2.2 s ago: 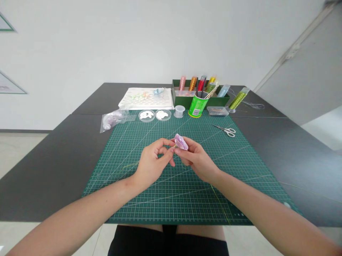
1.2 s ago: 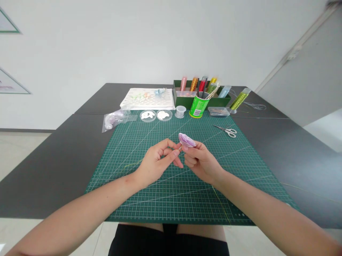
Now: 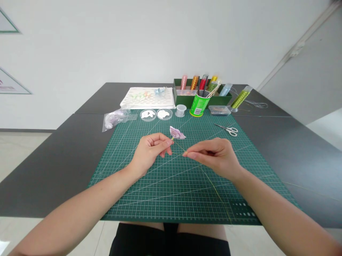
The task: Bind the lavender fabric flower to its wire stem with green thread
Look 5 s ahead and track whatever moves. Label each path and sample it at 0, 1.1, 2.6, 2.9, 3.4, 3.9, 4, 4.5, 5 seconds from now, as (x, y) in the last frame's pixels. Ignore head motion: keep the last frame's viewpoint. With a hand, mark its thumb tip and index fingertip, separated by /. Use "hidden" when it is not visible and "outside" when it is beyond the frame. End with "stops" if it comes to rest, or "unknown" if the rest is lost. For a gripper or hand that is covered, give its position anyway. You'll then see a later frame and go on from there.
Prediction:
lavender fabric flower on wire stem: (176, 134) (192, 165) (183, 146) (185, 154) (194, 170) (192, 156) (186, 145) (176, 134) (180, 144)
green thread: (204, 173) (211, 174) (190, 173) (213, 174) (209, 174) (207, 178) (206, 173) (210, 172) (212, 176)
left hand: (175, 141)/(172, 147) (187, 169)/(181, 173) (178, 150)/(175, 155) (181, 157)/(176, 163) (187, 172)/(182, 177) (185, 161)/(179, 166) (180, 151)/(175, 157) (172, 140)/(168, 146) (174, 147)/(171, 153)
right hand: (185, 154)/(183, 159) (187, 149)/(181, 149) (200, 190)/(190, 192) (197, 171)/(189, 173) (184, 149)/(178, 149) (179, 155)/(177, 157) (179, 154)/(177, 158) (185, 162)/(180, 163) (197, 173)/(186, 173)

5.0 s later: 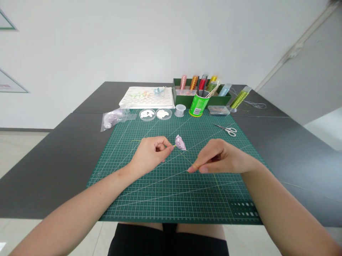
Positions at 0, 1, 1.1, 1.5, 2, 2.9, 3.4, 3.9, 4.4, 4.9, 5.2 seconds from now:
lavender fabric flower on wire stem: (180, 144) (191, 154) (187, 146) (182, 141) (176, 133) (181, 138) (182, 137) (183, 137) (183, 138) (183, 139) (180, 135)
green thread: (212, 176) (208, 175) (207, 175) (206, 174) (206, 176) (210, 184) stops
left hand: (173, 147)/(171, 153) (181, 158)/(178, 164) (178, 151)/(176, 157) (174, 147)/(178, 144) (169, 138)/(171, 142) (175, 145)/(176, 149) (177, 145)/(176, 152) (180, 145)/(175, 155) (179, 146)/(175, 155) (180, 146)/(177, 153) (175, 142)/(175, 148)

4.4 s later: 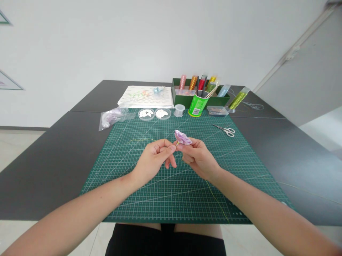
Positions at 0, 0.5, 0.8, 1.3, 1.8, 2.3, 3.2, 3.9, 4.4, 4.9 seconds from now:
lavender fabric flower on wire stem: (182, 138) (182, 140) (179, 135) (175, 133) (189, 159) (196, 167) (197, 168) (180, 139) (190, 160) (195, 166)
green thread: (208, 184) (208, 184) (209, 184) (202, 176) (211, 175) (210, 175) (210, 178) (211, 177) (212, 174) (208, 176)
left hand: (178, 146)/(174, 155) (179, 146)/(175, 153) (174, 142)/(174, 148) (170, 139)/(169, 146) (180, 159)/(178, 168) (184, 168)/(183, 176) (187, 170)/(183, 178) (173, 145)/(172, 152) (181, 162)/(178, 170) (186, 168)/(181, 175)
right hand: (176, 145)/(175, 147) (176, 145)/(174, 146) (178, 142)/(175, 145) (183, 160)/(178, 159) (188, 153)/(183, 150) (183, 145)/(176, 143) (182, 147)/(175, 147) (195, 172)/(187, 175) (193, 159)/(184, 158) (183, 148)/(177, 148)

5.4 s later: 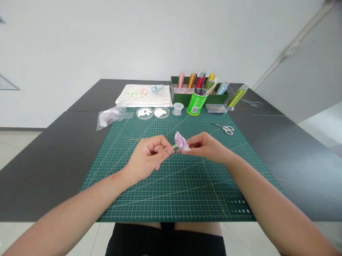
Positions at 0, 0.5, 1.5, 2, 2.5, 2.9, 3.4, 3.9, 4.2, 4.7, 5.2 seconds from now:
lavender fabric flower on wire stem: (181, 142) (173, 134) (190, 166) (179, 141) (178, 137) (174, 132) (174, 133) (171, 130) (178, 140) (192, 164) (183, 144)
green thread: (204, 172) (208, 175) (204, 175) (202, 175) (202, 174) (202, 174) (205, 175) (171, 148) (180, 154) (203, 173) (204, 174)
left hand: (174, 149)/(168, 156) (167, 140)/(163, 147) (182, 170)/(174, 174) (170, 147)/(166, 155) (169, 143)/(171, 140) (165, 137)/(169, 140) (165, 138)/(169, 141) (163, 135)/(166, 138) (170, 145)/(171, 148) (180, 165)/(181, 171) (171, 149)/(171, 153)
right hand: (179, 155)/(179, 156) (192, 174)/(186, 174) (182, 142)/(172, 147) (184, 153)/(175, 160) (188, 153)/(173, 156) (188, 132)/(179, 143) (176, 149)/(169, 144) (177, 159)/(173, 155) (188, 157)/(178, 156) (185, 142)/(177, 143) (177, 154)/(178, 160)

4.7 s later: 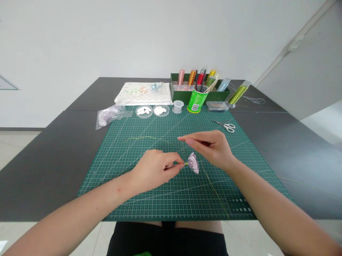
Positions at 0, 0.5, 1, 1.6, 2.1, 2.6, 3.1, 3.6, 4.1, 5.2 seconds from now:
lavender fabric flower on wire stem: (193, 163) (184, 143) (174, 130) (192, 161) (194, 161) (183, 141) (182, 139) (173, 130) (170, 127) (194, 166)
green thread: (204, 172) (204, 173) (203, 176) (211, 171) (208, 172) (204, 172) (205, 173) (200, 157) (170, 150) (212, 171)
left hand: (180, 164)/(181, 170) (171, 148)/(171, 152) (163, 138)/(163, 143) (179, 161)/(180, 165) (183, 161)/(181, 167) (172, 146)/(172, 150) (170, 144)/(174, 145) (167, 135)/(170, 138) (165, 133)/(168, 136) (182, 165)/(182, 172)
right hand: (185, 141)/(177, 142) (177, 153)/(178, 159) (188, 169)/(180, 173) (192, 143)/(181, 146) (183, 140)/(176, 143) (184, 155)/(181, 163) (186, 156)/(177, 161) (192, 123)/(192, 122) (174, 155)/(168, 156) (185, 138)/(179, 139)

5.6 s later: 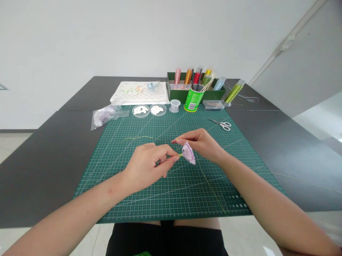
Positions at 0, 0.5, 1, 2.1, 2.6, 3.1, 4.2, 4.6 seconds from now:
lavender fabric flower on wire stem: (188, 153) (171, 130) (183, 149) (182, 144) (179, 139) (173, 133) (189, 160) (192, 163)
left hand: (176, 155)/(176, 162) (160, 136)/(162, 140) (175, 152)/(172, 156) (172, 148)/(173, 151) (169, 144)/(172, 147) (165, 138)/(168, 142) (176, 161)/(176, 165) (180, 165)/(178, 170)
right hand: (175, 142)/(171, 145) (183, 166)/(177, 168) (191, 162)/(181, 160) (179, 160)/(173, 162) (183, 128)/(183, 134) (173, 153)/(162, 138) (184, 142)/(176, 143) (179, 141)/(172, 141)

